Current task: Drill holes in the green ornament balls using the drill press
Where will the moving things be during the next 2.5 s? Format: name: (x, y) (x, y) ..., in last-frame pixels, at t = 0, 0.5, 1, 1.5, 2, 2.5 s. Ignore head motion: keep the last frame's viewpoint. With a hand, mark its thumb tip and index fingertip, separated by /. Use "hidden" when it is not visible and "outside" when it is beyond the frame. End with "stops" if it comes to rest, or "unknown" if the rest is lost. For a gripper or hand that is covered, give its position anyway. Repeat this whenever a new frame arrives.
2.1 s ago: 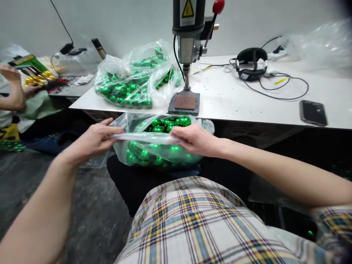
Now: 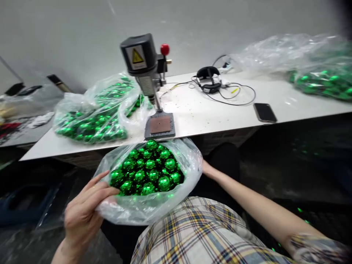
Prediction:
clear plastic bag of green ornament balls: (150, 178) (157, 159) (157, 159) (157, 168) (153, 166) (166, 170)

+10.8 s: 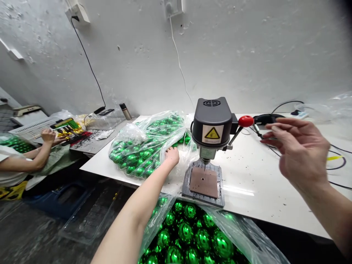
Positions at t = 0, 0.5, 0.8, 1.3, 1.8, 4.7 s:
shiny green ornament ball: hidden hidden hidden (183, 157) (186, 161) (206, 174)

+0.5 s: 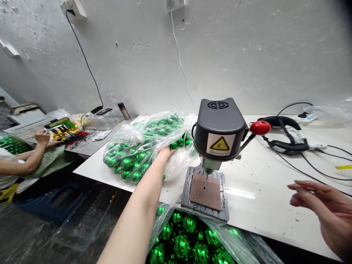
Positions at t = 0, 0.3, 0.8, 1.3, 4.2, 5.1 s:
drill press lever with red knob: (260, 128) (260, 128) (260, 128) (260, 128) hidden (264, 192)
shiny green ornament ball: hidden hidden (182, 162) (186, 170) (208, 183) (207, 183)

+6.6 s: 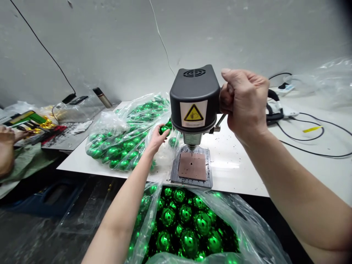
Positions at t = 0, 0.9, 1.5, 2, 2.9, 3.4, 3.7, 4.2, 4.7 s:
drill press lever with red knob: (234, 95) (235, 95) (237, 95) (242, 119) (236, 158) (243, 133) (241, 109) (241, 112) (242, 113)
shiny green ornament ball: (168, 134) (185, 158) (193, 160) (193, 160) (193, 161) (192, 160) (190, 239) hidden hidden
shiny green ornament ball: (173, 142) (173, 142) (173, 142) (173, 142) (173, 142) (173, 142) (173, 142) (174, 141) (172, 151)
right hand: (222, 74)/(234, 95) (225, 61)/(230, 88) (224, 59)/(232, 92) (225, 92)/(238, 127) (216, 149)/(242, 170) (223, 120)/(240, 145) (223, 82)/(236, 113) (224, 89)/(237, 119) (227, 88)/(238, 120)

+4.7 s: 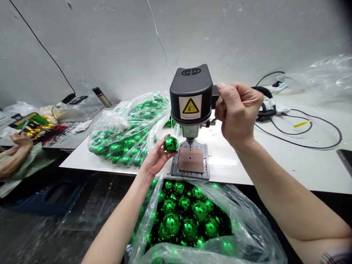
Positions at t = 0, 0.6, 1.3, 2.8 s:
drill press lever with red knob: (232, 105) (230, 98) (231, 103) (229, 143)
shiny green ornament ball: (171, 144) (187, 151) (191, 154) (191, 153)
left hand: (166, 140)/(170, 135) (189, 156)/(185, 145) (195, 160)/(191, 147) (195, 159)/(188, 149)
right hand: (218, 84)/(228, 111) (217, 73)/(228, 102) (219, 76)/(226, 107) (211, 134)/(229, 152)

